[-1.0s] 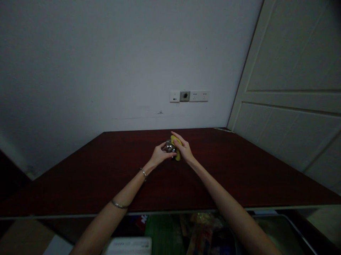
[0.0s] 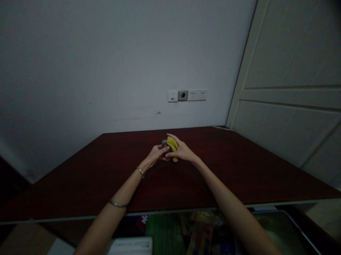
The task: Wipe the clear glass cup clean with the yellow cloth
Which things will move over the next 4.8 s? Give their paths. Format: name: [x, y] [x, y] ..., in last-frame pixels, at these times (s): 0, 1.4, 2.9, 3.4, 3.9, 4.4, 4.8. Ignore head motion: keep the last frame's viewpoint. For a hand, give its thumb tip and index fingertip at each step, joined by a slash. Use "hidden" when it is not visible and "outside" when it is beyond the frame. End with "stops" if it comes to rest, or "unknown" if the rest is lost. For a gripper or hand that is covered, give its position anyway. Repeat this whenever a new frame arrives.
left hand: [170, 148]/[171, 149] [174, 157]/[170, 140] [172, 155]/[167, 139] stops
right hand: [167, 156]/[167, 134] [174, 138]/[169, 134] [167, 146]/[165, 139] [167, 146]/[164, 139] [169, 145]/[165, 138] [169, 145]/[166, 137] [174, 137]/[169, 133]

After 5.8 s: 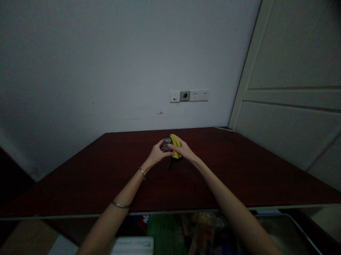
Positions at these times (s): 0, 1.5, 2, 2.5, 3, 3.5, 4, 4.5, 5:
left hand: [174, 154]/[170, 141] [176, 158]/[172, 141] [176, 156]/[172, 143] [175, 154]/[171, 143] [175, 152]/[172, 143] [175, 151]/[171, 141] [171, 147]/[171, 144] [172, 151]/[170, 139] [175, 155]/[168, 138]
right hand: [170, 145]/[171, 134] [170, 147]/[167, 141] [169, 148]/[166, 142] [168, 148]/[166, 142] [169, 148]/[166, 143] [171, 145]/[168, 139] [170, 150]/[169, 135] stops

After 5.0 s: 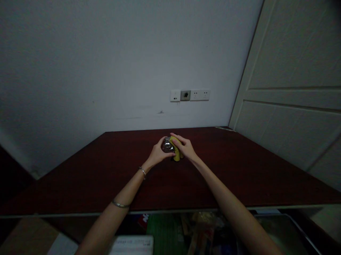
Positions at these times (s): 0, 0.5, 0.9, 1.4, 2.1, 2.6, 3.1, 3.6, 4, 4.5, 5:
left hand: [175, 155]/[168, 137] [176, 156]/[169, 137] [177, 156]/[170, 137] [175, 156]/[169, 136] [175, 157]/[170, 138] [176, 154]/[172, 140] stops
right hand: [173, 141]/[171, 134] [173, 141]/[171, 134] [174, 139]/[172, 134] [174, 142]/[170, 136] [172, 143]/[170, 137] [170, 146]/[167, 138] [171, 145]/[168, 138] [172, 144]/[169, 137] [171, 145]/[168, 138] [170, 146]/[166, 141] [169, 148]/[165, 142]

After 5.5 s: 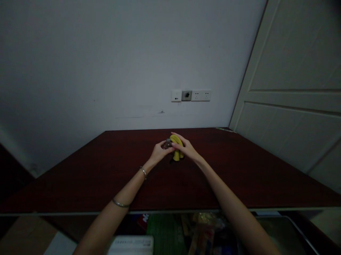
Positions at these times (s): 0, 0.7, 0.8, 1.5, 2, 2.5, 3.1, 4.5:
clear glass cup: [168, 145] [169, 144] [169, 145] [169, 146] [171, 149] [173, 150] [173, 150] [170, 149]
left hand: [175, 148]/[172, 142] [174, 153]/[168, 137] [174, 156]/[166, 135] [176, 156]/[169, 139] [178, 158]/[173, 141] [180, 160]/[175, 143] [179, 160]/[175, 143] [177, 156]/[172, 144]

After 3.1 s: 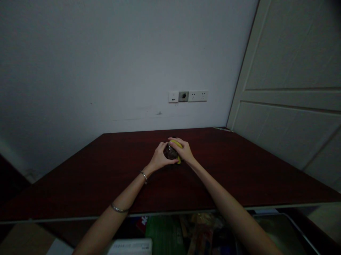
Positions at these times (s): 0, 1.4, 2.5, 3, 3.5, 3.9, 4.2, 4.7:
left hand: [177, 161]/[172, 144] [175, 157]/[170, 145] [175, 156]/[170, 145] [175, 157]/[169, 145] [175, 163]/[168, 138] [175, 161]/[170, 141] [174, 156]/[167, 141] [176, 159]/[170, 142]

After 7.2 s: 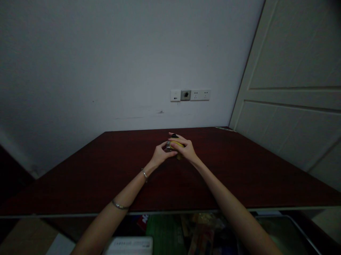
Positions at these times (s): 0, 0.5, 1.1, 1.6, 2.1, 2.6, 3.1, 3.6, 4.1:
yellow cloth: [177, 146] [178, 146] [180, 148] [181, 152] [181, 151] [178, 148] [178, 146] [180, 147] [181, 148]
left hand: [177, 152]/[174, 143] [177, 151]/[173, 142] [177, 155]/[170, 138] [177, 163]/[171, 135] [177, 160]/[171, 138] [175, 155]/[168, 136] [176, 160]/[172, 139] stops
right hand: [172, 144]/[169, 140] [174, 142]/[170, 138] [174, 140]/[171, 134] [175, 138]/[171, 139] [176, 137]/[171, 140] [176, 139]/[171, 132] [175, 139]/[173, 134] [173, 140]/[171, 137] [173, 139]/[171, 137]

